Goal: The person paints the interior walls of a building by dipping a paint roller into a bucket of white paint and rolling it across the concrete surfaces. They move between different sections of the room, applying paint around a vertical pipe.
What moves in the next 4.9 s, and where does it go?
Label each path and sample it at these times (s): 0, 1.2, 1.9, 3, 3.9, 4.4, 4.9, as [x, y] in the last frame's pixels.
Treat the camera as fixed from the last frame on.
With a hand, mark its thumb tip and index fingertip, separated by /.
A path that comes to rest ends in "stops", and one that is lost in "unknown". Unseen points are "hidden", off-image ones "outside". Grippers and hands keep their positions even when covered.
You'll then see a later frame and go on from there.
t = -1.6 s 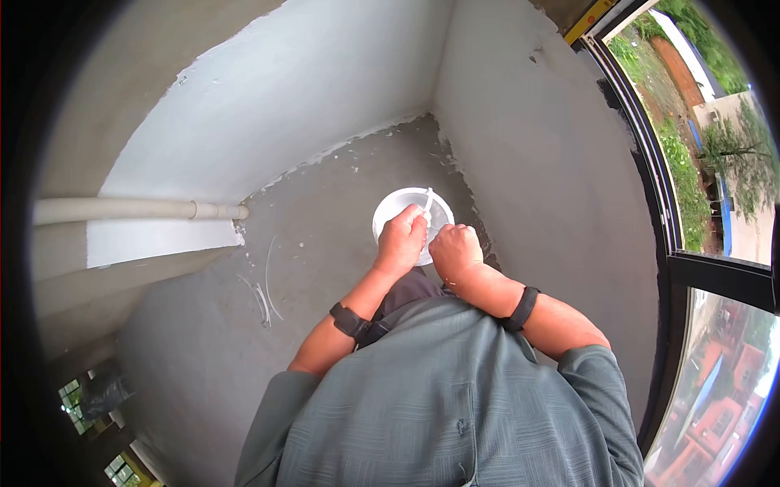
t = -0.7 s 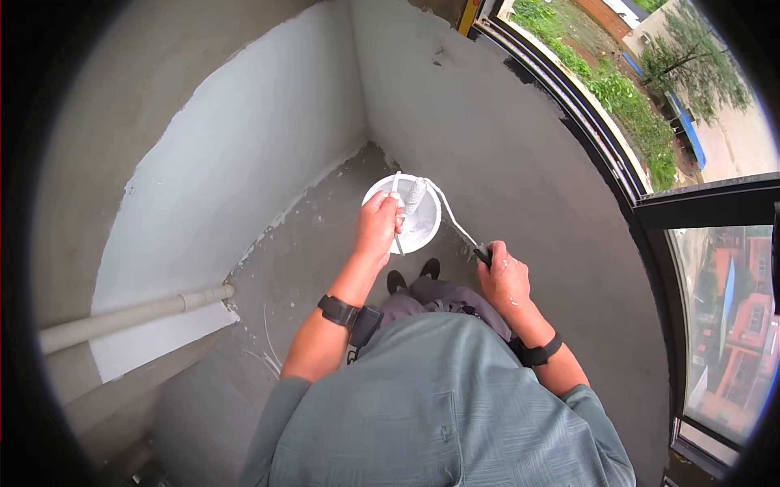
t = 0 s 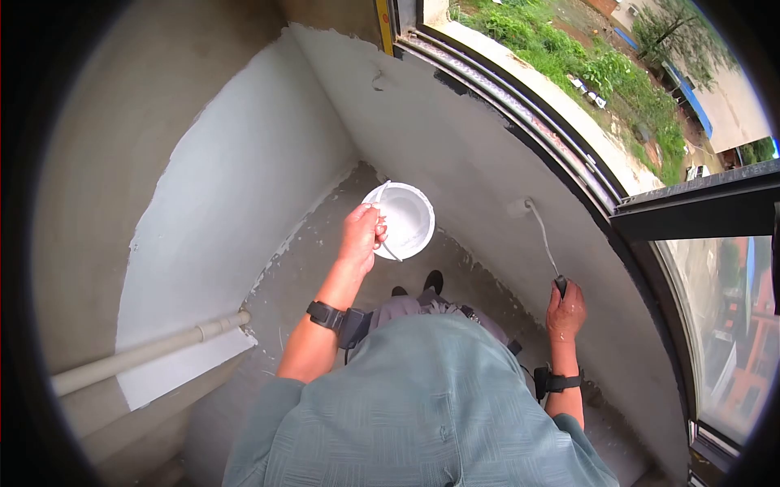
white paint bucket: [399, 220] [297, 241] [321, 238] [291, 255] [293, 271] [300, 265] [306, 265]
small paint roller with black handle: [545, 241] [452, 162] [559, 273] [472, 166] [403, 129] [495, 212] [515, 235]
left hand: [378, 205]/[379, 214] [284, 231]/[286, 237] [300, 230]/[302, 235] [274, 251]/[276, 255] [272, 266]/[275, 270] [282, 258]/[283, 261] [286, 262]/[287, 265]
right hand: [556, 286]/[567, 281] [471, 200]/[483, 200] [556, 315]/[565, 317] [489, 213]/[502, 215] [424, 162]/[435, 163] [509, 255]/[519, 257] [521, 278]/[532, 280]

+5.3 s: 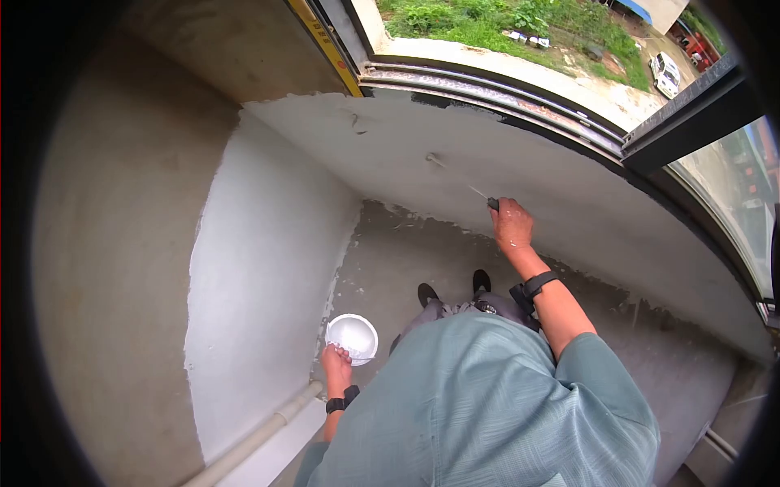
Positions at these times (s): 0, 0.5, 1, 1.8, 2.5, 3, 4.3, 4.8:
white paint bucket: [352, 338] [352, 330] [364, 325] [362, 321] [356, 340] [354, 333] [359, 341] [348, 348]
small paint roller with black handle: [463, 181] [503, 198] [491, 196] [602, 233] [448, 165] [469, 164] [445, 153] [456, 153]
left hand: [333, 343]/[336, 345] [332, 334]/[336, 336] [341, 332]/[343, 334] [341, 327]/[344, 329] [338, 344]/[342, 346] [335, 336]/[339, 338] [344, 346]/[349, 348] [335, 353]/[339, 354]
right hand: [491, 209]/[500, 207] [529, 227]/[538, 225] [518, 224]/[527, 221] [613, 267]/[622, 264] [479, 194]/[491, 191] [503, 195]/[515, 192] [482, 179]/[495, 175] [487, 186]/[504, 183]

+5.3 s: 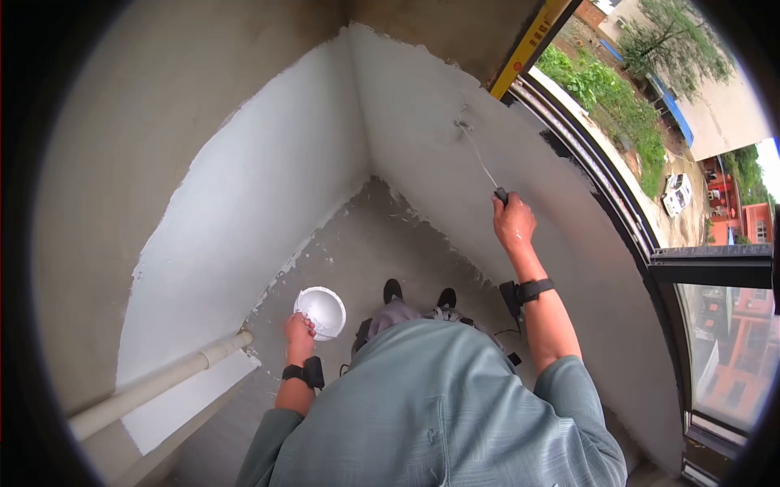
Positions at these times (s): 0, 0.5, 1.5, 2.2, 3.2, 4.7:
white paint bucket: [321, 313] [315, 312] [328, 315] [331, 320] [329, 330] [325, 345]
small paint roller with black handle: [481, 161] [507, 210] [548, 245] [551, 249] [534, 265] [520, 266]
left hand: [300, 311]/[303, 315] [296, 309]/[299, 313] [307, 309]/[311, 313] [310, 319]/[313, 322] [311, 331]/[315, 335] [306, 354]/[310, 359]
right hand: [496, 199]/[508, 204] [517, 244]/[527, 250] [553, 279]/[561, 284] [557, 282]/[566, 285] [543, 288]/[545, 305] [526, 288]/[527, 300]

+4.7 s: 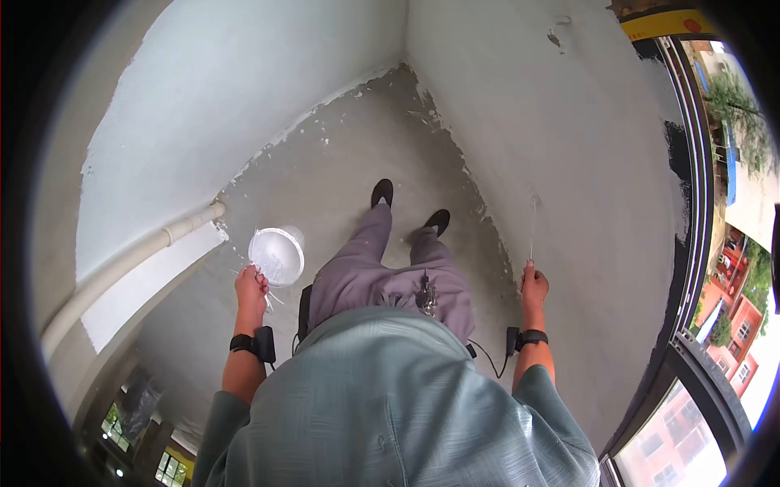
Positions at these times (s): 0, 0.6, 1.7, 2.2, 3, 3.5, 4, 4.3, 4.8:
white paint bucket: [277, 256] [278, 260] [310, 261] [304, 276] [315, 243] [321, 250] [315, 260] [325, 252] [325, 247]
small paint roller with black handle: [533, 234] [490, 147] [518, 216] [478, 139] [573, 341] [561, 288] [558, 289] [572, 350] [560, 285]
left hand: [253, 263]/[256, 270] [251, 270]/[254, 275] [284, 269]/[286, 273] [279, 288]/[282, 292] [289, 241]/[291, 248] [292, 243]/[293, 251] [285, 253]/[288, 259] [297, 244]/[298, 250] [294, 241]/[296, 246]
right hand: [528, 263]/[524, 275] [492, 170]/[492, 191] [519, 238]/[518, 253] [479, 161]/[482, 178] [572, 368]/[568, 375] [559, 319]/[557, 326] [556, 316]/[551, 323] [564, 377]/[559, 379] [555, 315]/[549, 319]

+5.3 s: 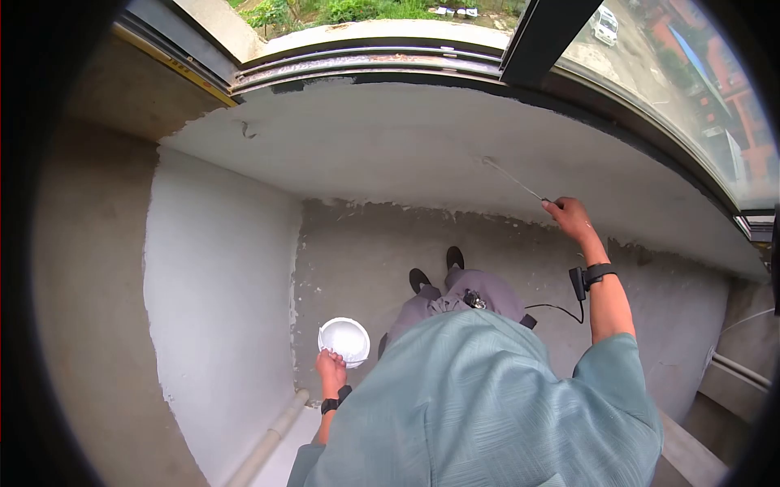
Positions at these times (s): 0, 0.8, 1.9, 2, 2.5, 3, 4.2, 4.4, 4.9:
white paint bucket: [344, 342] [362, 346] [372, 350] [373, 355] [363, 368] [362, 355] [370, 340] [382, 320] [409, 282]
small paint roller with black handle: [518, 183] [431, 174] [490, 195] [472, 189] [516, 199] [501, 201] [474, 201] [465, 199] [573, 212]
left hand: [325, 348]/[328, 350] [339, 362]/[343, 364] [346, 373]/[351, 375] [346, 379]/[351, 380] [339, 383]/[344, 385] [336, 375]/[341, 377] [345, 354]/[350, 357] [358, 333]/[364, 337] [383, 289]/[387, 295]
right hand: [545, 203]/[556, 214] [456, 192]/[466, 198] [507, 206]/[517, 210] [487, 202]/[498, 206] [534, 212]/[541, 214] [519, 214]/[528, 218] [488, 210]/[497, 214] [480, 208]/[489, 211] [588, 224]/[596, 227]

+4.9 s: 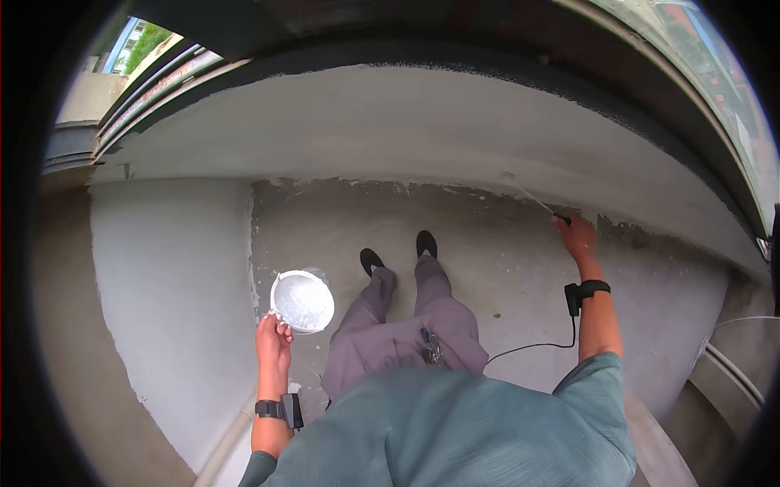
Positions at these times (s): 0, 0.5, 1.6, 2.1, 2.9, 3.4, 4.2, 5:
white paint bucket: [302, 301] [297, 301] [289, 319] [282, 320] [288, 317] [286, 310] [284, 317] [289, 319]
small paint roller with black handle: [536, 200] [534, 194] [448, 178] [555, 187] [378, 164] [430, 174] [541, 201] [405, 169]
left hand: [272, 312]/[276, 319] [269, 314]/[274, 322] [264, 330]/[269, 338] [263, 331]/[268, 335] [267, 329]/[272, 335] [266, 326]/[273, 330] [263, 326]/[269, 332] [264, 331]/[268, 335]
right hand: [556, 219]/[568, 221] [558, 217]/[572, 223] [470, 192]/[489, 195] [584, 213]/[596, 218] [396, 175]/[414, 175] [443, 187]/[460, 189] [565, 235]/[582, 240] [433, 187]/[454, 189]

